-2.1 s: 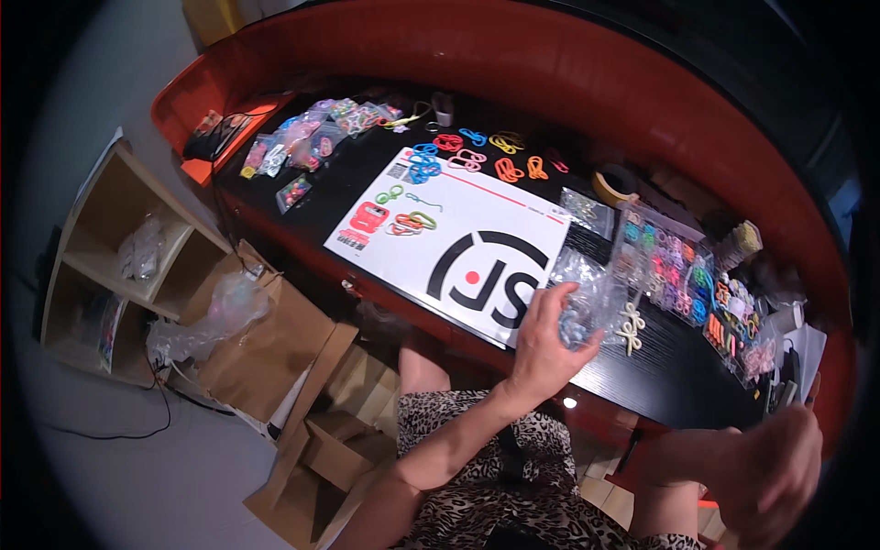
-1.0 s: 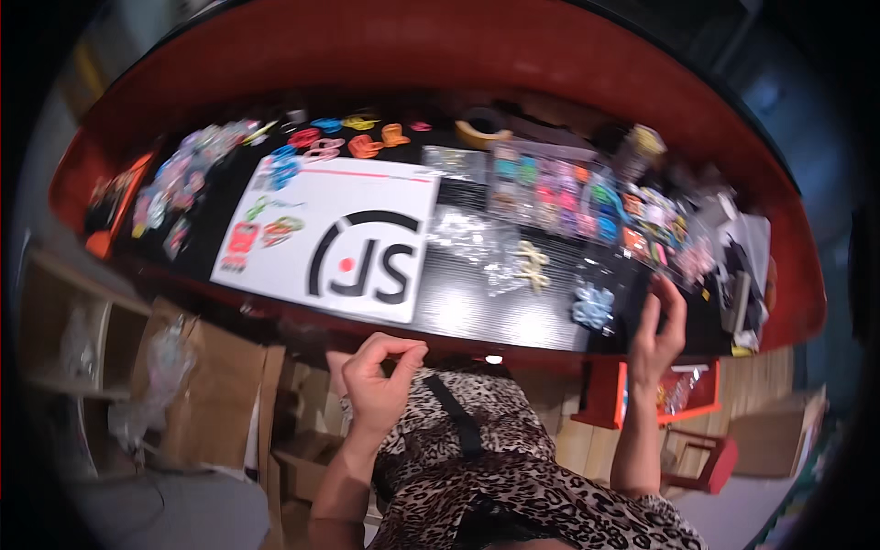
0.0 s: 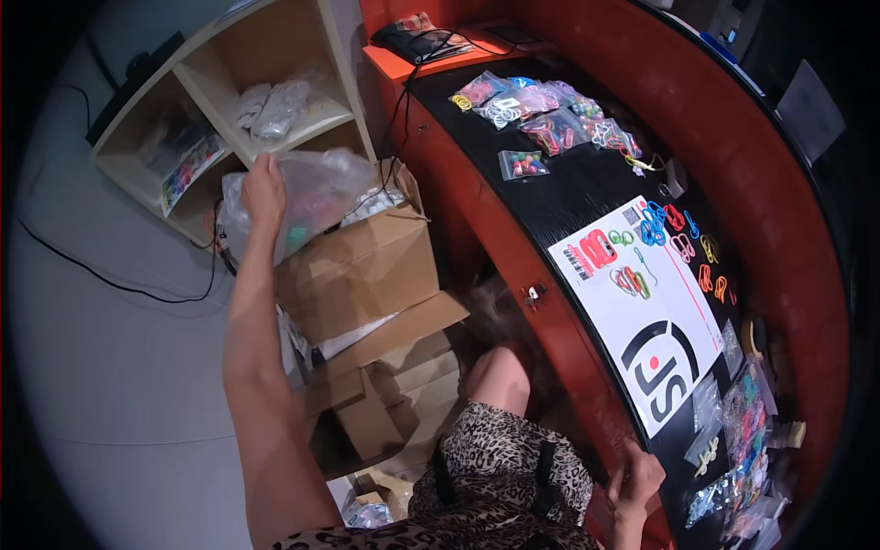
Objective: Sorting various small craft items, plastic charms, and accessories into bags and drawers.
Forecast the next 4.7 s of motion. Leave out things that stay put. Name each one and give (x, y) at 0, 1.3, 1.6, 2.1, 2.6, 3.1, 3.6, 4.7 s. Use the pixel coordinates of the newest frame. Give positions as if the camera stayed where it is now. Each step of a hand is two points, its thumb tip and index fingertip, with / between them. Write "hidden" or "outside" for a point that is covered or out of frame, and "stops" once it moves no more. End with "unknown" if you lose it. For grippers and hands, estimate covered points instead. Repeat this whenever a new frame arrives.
large translucent plastic bag: (305, 199) (593, 529) (570, 524) (560, 492) (570, 502) (559, 505) (562, 502) (552, 506)
packet of pink knots: hidden hidden (571, 520) (571, 520) (571, 520) (571, 520) (571, 520) (565, 497)
left hand: (270, 161)/(270, 165) (524, 546)/(543, 537) (511, 533)/(533, 504) (499, 506)/(582, 463) (522, 520)/(606, 471) (516, 536)/(604, 489) (514, 526)/(611, 484) (515, 526)/(596, 482)
right hand: (625, 458)/(627, 441) (673, 506)/(678, 504) (646, 515)/(660, 510) (566, 510)/(602, 482) (601, 499)/(604, 498) (563, 496)/(565, 474) (592, 463)/(594, 454) (570, 494)/(568, 478)

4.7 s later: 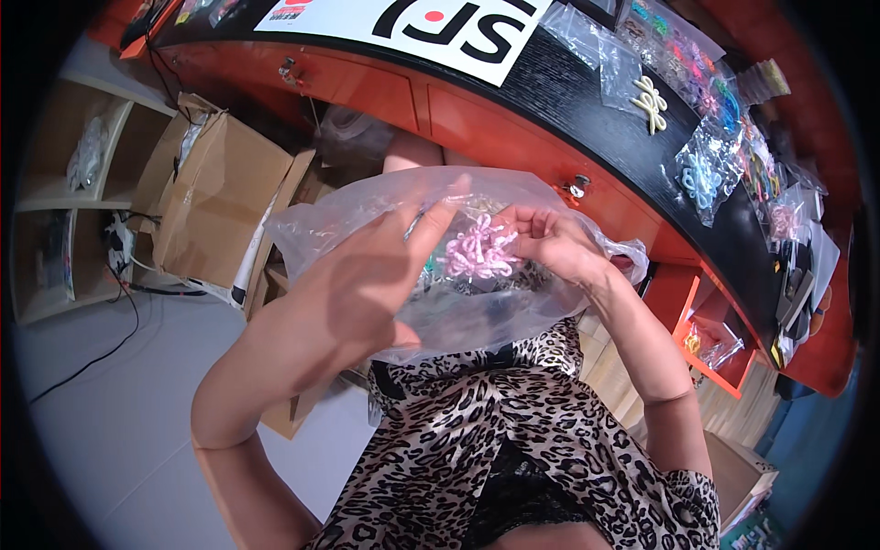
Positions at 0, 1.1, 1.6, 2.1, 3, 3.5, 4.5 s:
large translucent plastic bag: (447, 264) (458, 234) (447, 239) (465, 247) stops
packet of pink knots: (480, 249) (448, 211) (441, 203) (459, 209) (555, 226) (658, 139) (702, 134)
packet of cream loop ornaments: (495, 233) (495, 233) (484, 225) (632, 217) (624, 100) stops
left hand: (409, 319)/(453, 183) (400, 219)/(445, 161) (382, 225)/(412, 190) (418, 235)/(438, 184) (512, 252)/(511, 210) (597, 177)/(584, 127) (666, 168)/(647, 116)
right hand: (507, 251)/(488, 231) (525, 308)/(499, 269) (495, 244)/(491, 213) (619, 233)/(613, 211) (672, 175)/(687, 150) (648, 177)/(647, 155) (683, 181)/(679, 164)

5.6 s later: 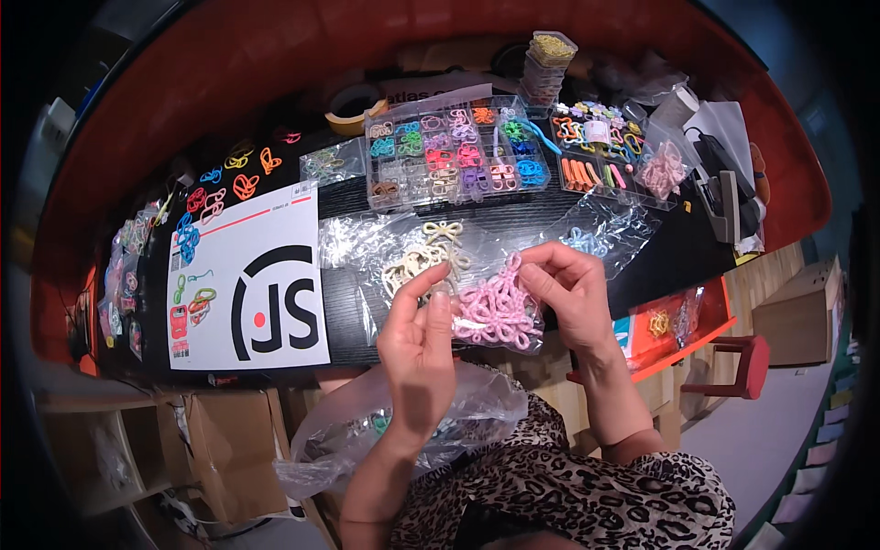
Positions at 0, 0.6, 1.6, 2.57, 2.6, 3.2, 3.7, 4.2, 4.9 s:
large translucent plastic bag: (392, 429) (392, 429) (392, 429) (392, 429) (392, 429) (392, 429) (392, 429) (392, 429) (418, 418)
clear packet of light blue knots: (594, 238) (594, 238) (562, 278) (531, 388) (528, 395) (468, 458) (427, 471) hidden hidden
packet of pink knots: (498, 311) (436, 356) (439, 406) (471, 439) (463, 441) (415, 481) (391, 486) (453, 451) (421, 407)
left hand: (452, 300)/(440, 269) (445, 358)/(431, 333) (416, 332)/(439, 310) (445, 383)/(476, 364) (435, 387)/(453, 359) (421, 436)/(417, 425) (342, 434)/(345, 421) (375, 484)/(365, 469) (434, 446)/(433, 418)
right hand: (520, 273)/(514, 266) (495, 342)/(495, 337) (618, 233)/(610, 233) (534, 350)/(555, 324) (529, 353)/(549, 323) (487, 439)/(470, 427) (443, 480)/(414, 454) (512, 413)/(503, 409) (460, 381)/(449, 370)

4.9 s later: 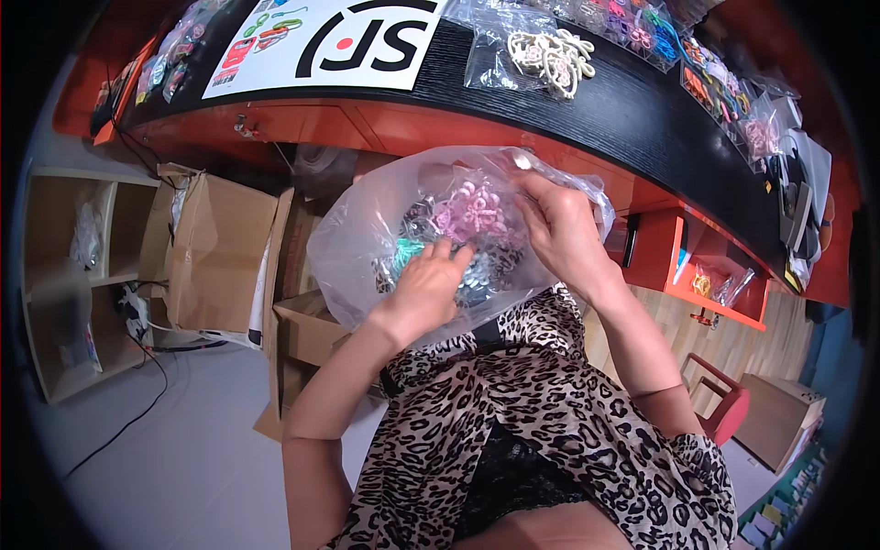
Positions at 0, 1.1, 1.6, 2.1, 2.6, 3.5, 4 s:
packet of teal-blue knots: (474, 279) (454, 238) (448, 253) (524, 210) (623, 97) (652, 105) (656, 99)
left hand: (447, 287)/(461, 252) (428, 243)/(439, 236) (414, 245)/(428, 252) (522, 232)/(515, 181) (620, 134)/(615, 94) (649, 120)/(648, 101) (650, 96)/(654, 99)
right hand: (526, 201)/(518, 187) (531, 208)/(527, 203) (519, 220)/(511, 209) (504, 243)/(499, 210) (489, 239)/(489, 217) (497, 233)/(495, 219) (506, 219)/(504, 214)

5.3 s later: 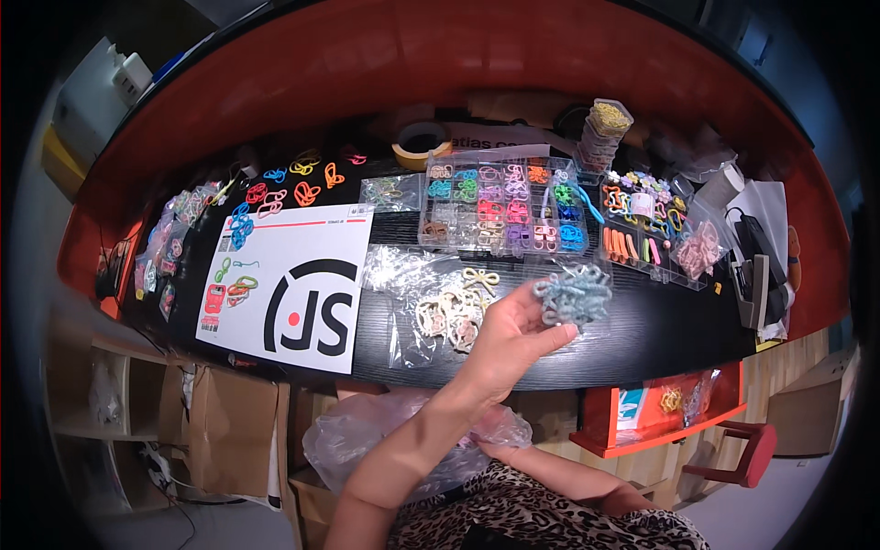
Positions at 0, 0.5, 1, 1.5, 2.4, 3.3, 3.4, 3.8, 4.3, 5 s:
large translucent plastic bag: (406, 440) (386, 443) (404, 451) (398, 461) (410, 453) (421, 460) (423, 458) (429, 456) (427, 460) (418, 462)
packet of teal-blue knots: (573, 296) (531, 437) (434, 485) (425, 455) (442, 466) stops
packet of lilac loop ornaments: hidden hidden hidden hidden (409, 439) (489, 392) (510, 364) (564, 295) (568, 311) (453, 463)
left hand: (572, 332)/(567, 290) (527, 459)/(543, 422) (432, 498)/(435, 467) (421, 463)/(409, 443) (403, 431)/(396, 407) (464, 392)/(449, 352) (497, 376)/(484, 335) (548, 296)/(543, 271) (548, 309)/(540, 281) (468, 465)/(458, 446)
right hand: (468, 426)/(464, 409) (462, 443)/(456, 420) (453, 403)/(443, 402) (437, 434)/(430, 426) (462, 492)/(453, 483) (444, 454)/(443, 441) (445, 454)/(445, 443) (451, 449)/(450, 439) (452, 448)/(452, 436) (487, 417)/(475, 410)

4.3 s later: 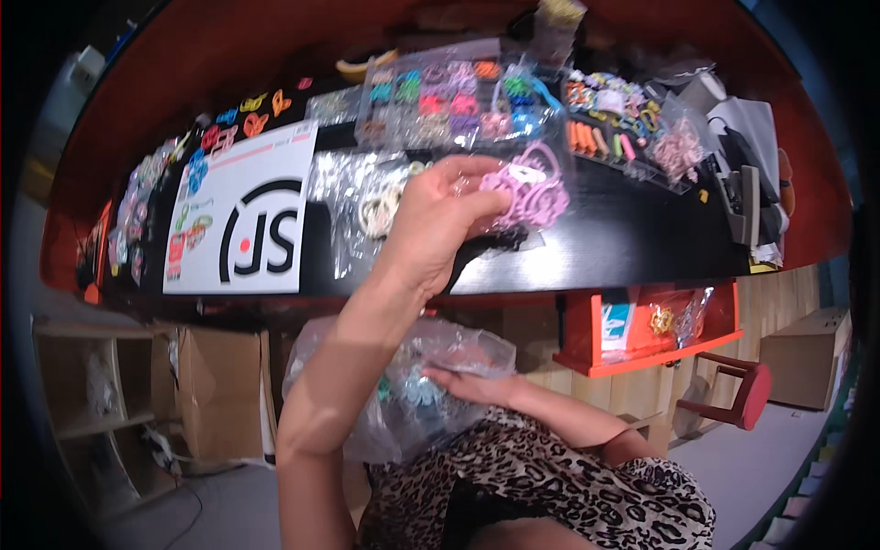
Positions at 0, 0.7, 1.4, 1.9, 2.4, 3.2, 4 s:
large translucent plastic bag: (401, 388) (378, 401) (382, 380) (389, 386) (390, 380) (362, 396) (317, 459)
packet of lilac loop ornaments: (525, 190) (425, 387) (463, 389) (459, 399) (459, 398) (449, 402) (391, 393)
packet of cream flower knots: hidden hidden (399, 356) (406, 355) (413, 349) (381, 348) (384, 329)
left hand: (506, 194)/(497, 169) (442, 390)/(431, 370) (384, 357)/(377, 333) (399, 344)/(401, 319) (407, 352)/(399, 333) (359, 325)/(357, 317) (372, 349)/(349, 307)
right hand: (426, 372)/(426, 360) (460, 335)/(448, 329) (471, 361)/(456, 349) (466, 375)/(453, 358) (467, 373)/(456, 357) (455, 375)/(442, 363) (435, 372)/(416, 326)

